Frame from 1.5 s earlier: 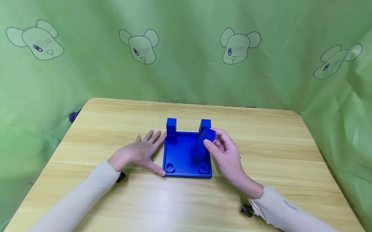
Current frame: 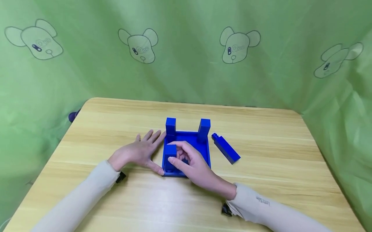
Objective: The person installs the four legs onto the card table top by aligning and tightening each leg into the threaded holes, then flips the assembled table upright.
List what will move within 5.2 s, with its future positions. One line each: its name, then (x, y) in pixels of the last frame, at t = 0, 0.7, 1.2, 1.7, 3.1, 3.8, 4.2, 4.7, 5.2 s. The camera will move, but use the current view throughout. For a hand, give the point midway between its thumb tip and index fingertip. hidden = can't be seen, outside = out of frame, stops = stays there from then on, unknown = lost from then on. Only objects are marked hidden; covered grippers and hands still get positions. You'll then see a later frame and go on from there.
right hand: (178, 151) (177, 156) (177, 156) (176, 153) (176, 159) (173, 155) (175, 158) stops

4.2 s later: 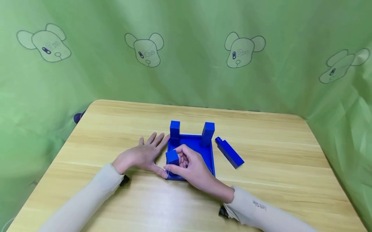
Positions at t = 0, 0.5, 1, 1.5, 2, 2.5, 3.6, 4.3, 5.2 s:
right hand: (178, 161) (177, 160) (178, 162) (182, 161) (177, 159) (180, 162) (182, 162) (215, 156) (249, 158)

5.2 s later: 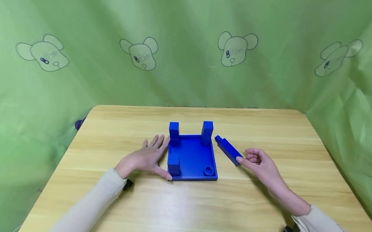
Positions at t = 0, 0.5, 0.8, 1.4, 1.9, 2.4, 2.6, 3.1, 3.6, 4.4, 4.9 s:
blue table leg: (230, 151) (230, 151) (230, 151) (239, 149) (249, 151) (242, 149) (234, 152) (220, 159) (214, 160) stops
right hand: (250, 155) (244, 159) (244, 161) (257, 154) (262, 143) (256, 140) (247, 143) (232, 151) (224, 153) (222, 155) (221, 158)

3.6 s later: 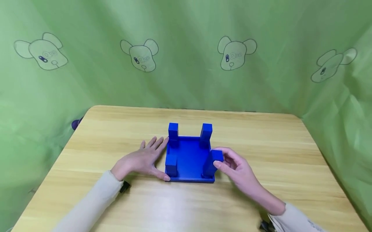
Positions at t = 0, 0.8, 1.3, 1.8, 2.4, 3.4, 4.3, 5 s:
right hand: (222, 156) (220, 158) (219, 161) (220, 161) (217, 159) (219, 162) (219, 164) (220, 165)

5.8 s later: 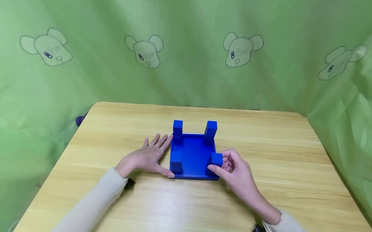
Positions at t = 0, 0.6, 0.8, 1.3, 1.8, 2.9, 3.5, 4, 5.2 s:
blue square table top: (194, 157) (194, 157) (194, 157) (194, 157) (194, 157) (193, 155) (196, 151) (199, 141) (203, 142)
blue table leg: (176, 162) (176, 162) (176, 162) (176, 162) (176, 162) (175, 161) (173, 172) (177, 177) (180, 180)
blue table leg: (214, 164) (215, 164) (215, 163) (215, 164) (215, 164) (216, 165) (217, 176) (219, 178) (224, 181)
right hand: (223, 163) (223, 163) (223, 163) (231, 159) (228, 148) (223, 150) (228, 142) (229, 145) (239, 144)

